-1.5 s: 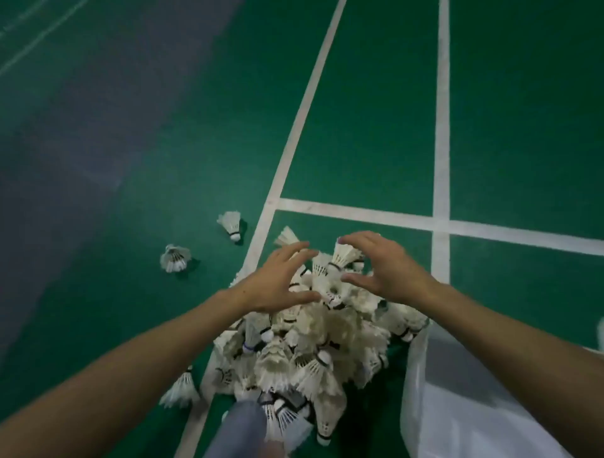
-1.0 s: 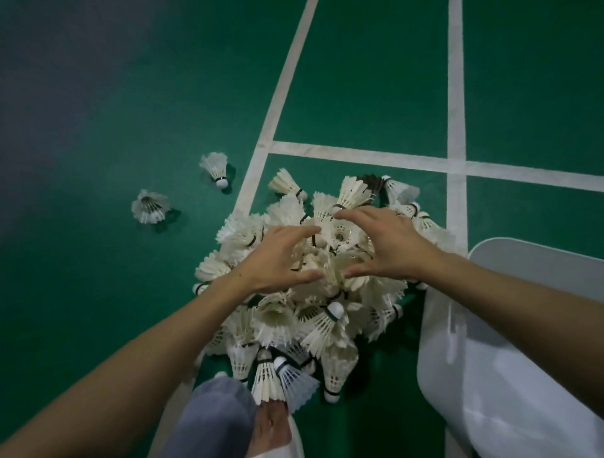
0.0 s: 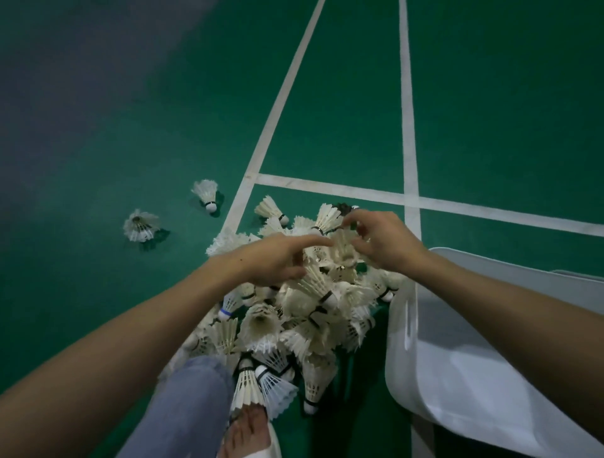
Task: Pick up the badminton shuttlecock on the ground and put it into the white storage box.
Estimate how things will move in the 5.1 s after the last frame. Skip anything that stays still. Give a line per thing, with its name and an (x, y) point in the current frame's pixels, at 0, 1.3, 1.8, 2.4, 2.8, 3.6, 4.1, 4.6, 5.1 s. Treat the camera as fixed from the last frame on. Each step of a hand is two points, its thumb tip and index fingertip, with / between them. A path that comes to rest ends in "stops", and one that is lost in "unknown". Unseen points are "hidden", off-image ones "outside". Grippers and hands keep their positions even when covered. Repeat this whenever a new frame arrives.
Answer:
white feather shuttlecock: (345, 246) (533, 293) (520, 297) (434, 310) (424, 309) (424, 308) (452, 323) stops
white feather shuttlecock: hidden (478, 254) (463, 258) (424, 251) (429, 250) (436, 261) (459, 267) (522, 297) (489, 320)
white feather shuttlecock: hidden (426, 314) (421, 315) (382, 299) (385, 300) (392, 307) (403, 307) (438, 319) (414, 322)
bunch of white shuttlecocks: (311, 281) (471, 303) (459, 302) (419, 295) (427, 297) (434, 307) (449, 311) (490, 329) (462, 322)
left hand: (309, 270)/(336, 240) (458, 281)/(467, 272) (446, 283)/(460, 273) (406, 278)/(418, 265) (411, 279)/(423, 265) (423, 288)/(432, 273) (443, 290)/(454, 279) (488, 312)/(517, 287) (450, 309)/(459, 293)
right hand: (348, 235)/(341, 223) (540, 283)/(521, 258) (503, 307)/(526, 281) (431, 316)/(439, 291) (421, 318)/(432, 295) (423, 332)/(427, 286) (483, 296)/(492, 265) (498, 318)/(504, 250) (489, 334)/(496, 304)

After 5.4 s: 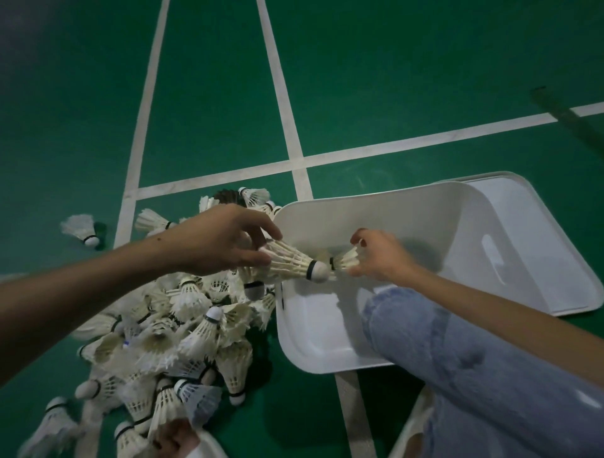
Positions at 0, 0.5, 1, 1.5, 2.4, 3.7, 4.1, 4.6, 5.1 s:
white feather shuttlecock: (347, 260) (337, 262) (337, 259) (332, 268) stops
white feather shuttlecock: (252, 281) (248, 279) (254, 280) (261, 280) (338, 262) (354, 263) stops
bunch of white shuttlecocks: (294, 263) (288, 258) (292, 259) (303, 261) (297, 258) (300, 251) (308, 252) (355, 255) (405, 247)
left hand: (273, 257)/(286, 236) (264, 258)/(279, 235) (268, 257)/(283, 234) (281, 254)/(295, 232) (312, 273)/(320, 226) (294, 257)/(312, 225) (304, 261)/(315, 227) (355, 269)/(358, 227) (316, 287)/(358, 252)
right hand: (346, 272)/(351, 242) (334, 281)/(338, 251) (337, 278)/(339, 245) (361, 258)/(355, 220) (340, 271)/(318, 201) (350, 276)/(354, 245) (345, 268)/(350, 244) (360, 269)/(353, 219) (395, 254)/(386, 217)

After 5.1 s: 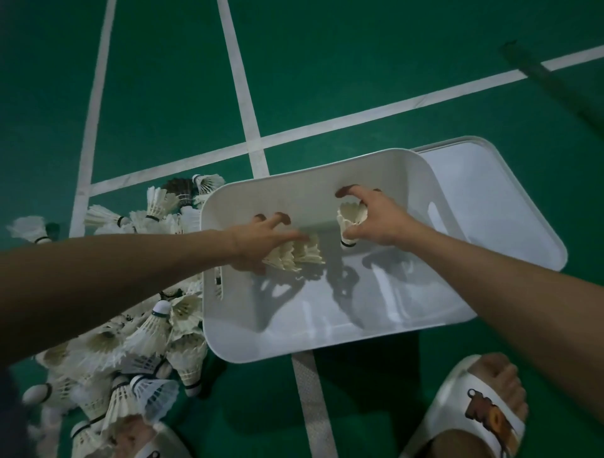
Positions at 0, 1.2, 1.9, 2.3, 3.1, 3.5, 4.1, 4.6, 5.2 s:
bunch of white shuttlecocks: (351, 223) (319, 237) stops
white feather shuttlecock: hidden hidden hidden hidden hidden hidden (175, 275) (174, 274) (150, 228)
bunch of white shuttlecocks: hidden hidden hidden hidden hidden hidden (149, 286) (144, 289) (122, 247)
left hand: (266, 272)/(309, 232) (281, 251)/(305, 230) (289, 230)/(308, 213) (290, 243)/(305, 221) (245, 213)/(243, 192) (120, 279)/(117, 252) (142, 293)/(159, 272) (145, 288)/(154, 277) (113, 242)/(121, 237)
right hand: (344, 231)/(335, 193) (325, 249)/(323, 222) (326, 251)/(325, 221) (322, 245)/(324, 219) (270, 232)/(276, 201) (122, 261)/(126, 227) (182, 290)/(171, 257) (165, 299)/(170, 262) (130, 246)/(135, 232)

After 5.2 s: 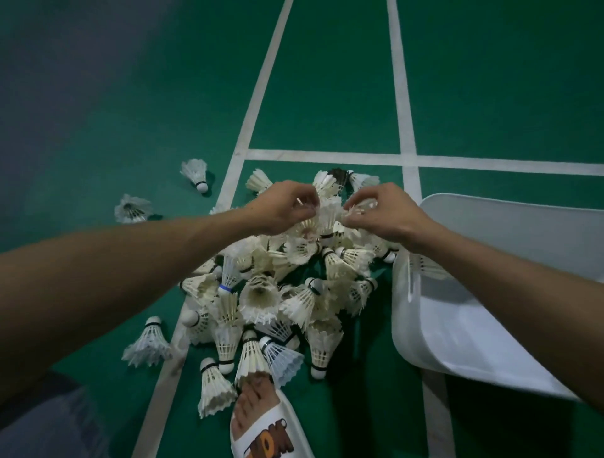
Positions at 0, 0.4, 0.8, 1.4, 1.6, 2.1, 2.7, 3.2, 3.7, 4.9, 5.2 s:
white feather shuttlecock: (359, 210) (467, 167) (579, 220) (545, 271) (528, 279) (507, 274) (486, 270) (495, 271) (505, 273) hidden hidden
white feather shuttlecock: hidden (417, 171) (546, 251) (467, 291) (454, 290) (448, 285) (445, 287) (495, 292) (530, 300) (508, 270) (502, 270)
bunch of white shuttlecocks: (319, 217) (399, 193) (522, 263) (453, 299) (439, 297) (434, 294) (431, 294) (460, 284) (462, 288) (444, 281) (440, 280)
left hand: (316, 211)/(319, 208) (417, 180)/(430, 149) (555, 257)/(565, 229) (466, 292)/(501, 260) (452, 290)/(487, 264) (447, 288)/(481, 260) (444, 290)/(477, 260) (487, 280)/(519, 253) (477, 283)/(517, 253) (456, 273)/(506, 256) (450, 273)/(497, 262)
right hand: (339, 220)/(340, 209) (436, 192)/(451, 152) (564, 245)/(585, 203) (552, 285)/(546, 254) (534, 294)/(526, 268) (520, 293)/(513, 263) (491, 293)/(495, 249) (525, 293)/(517, 248) (544, 300)/(527, 265) (508, 282)/(505, 254) (508, 291)/(507, 256)

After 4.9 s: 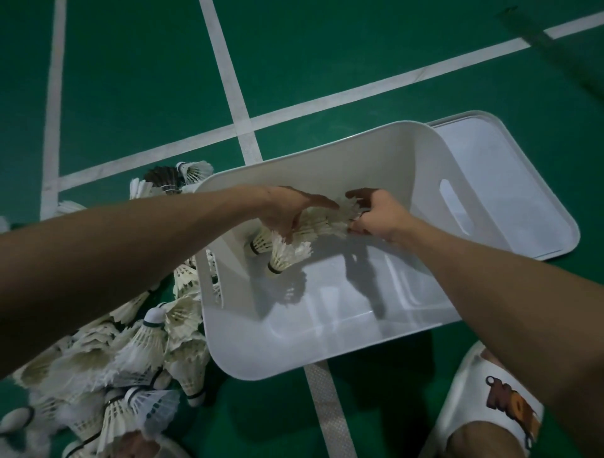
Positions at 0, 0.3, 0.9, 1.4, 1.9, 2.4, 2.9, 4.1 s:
bunch of white shuttlecocks: (287, 253) (285, 253) (341, 227) (387, 215) (385, 217) (387, 209) (382, 213) (357, 210)
left hand: (294, 241)/(338, 202) (289, 243)/(334, 210) (336, 211)/(339, 201) (327, 237)/(367, 207) (309, 225)/(348, 205) (301, 224)/(347, 206) (306, 221)/(347, 208) (302, 233)/(340, 204)
right hand: (350, 226)/(345, 197) (354, 234)/(350, 197) (343, 255)/(343, 195) (370, 229)/(372, 183) (377, 223)/(370, 189) (393, 220)/(387, 188) (385, 226)/(389, 197) (360, 224)/(358, 197)

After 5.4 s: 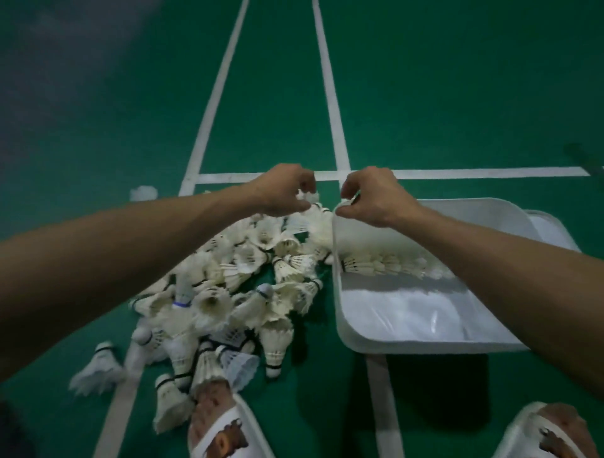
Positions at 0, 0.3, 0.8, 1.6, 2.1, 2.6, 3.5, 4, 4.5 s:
bunch of white shuttlecocks: (251, 307) (251, 307) (249, 302) (219, 280) (229, 228) (385, 222) (415, 261) (407, 261) (401, 259)
white feather shuttlecock: hidden hidden (275, 287) (265, 298) (280, 230) (440, 213) (474, 254) (475, 256) (466, 265)
left hand: (311, 202)/(313, 191) (253, 280)/(255, 261) (256, 315)/(263, 283) (229, 289)/(241, 260) (240, 236)/(256, 206) (390, 230)/(414, 193) (428, 279)/(460, 252) (421, 277)/(452, 259) (413, 276)/(446, 259)
right hand: (334, 211)/(342, 198) (244, 277)/(253, 258) (264, 299)/(266, 275) (272, 299)/(269, 284) (273, 247)/(274, 219) (424, 227)/(430, 202) (463, 264)/(479, 248) (466, 265)/(474, 250) (466, 275)/(473, 257)

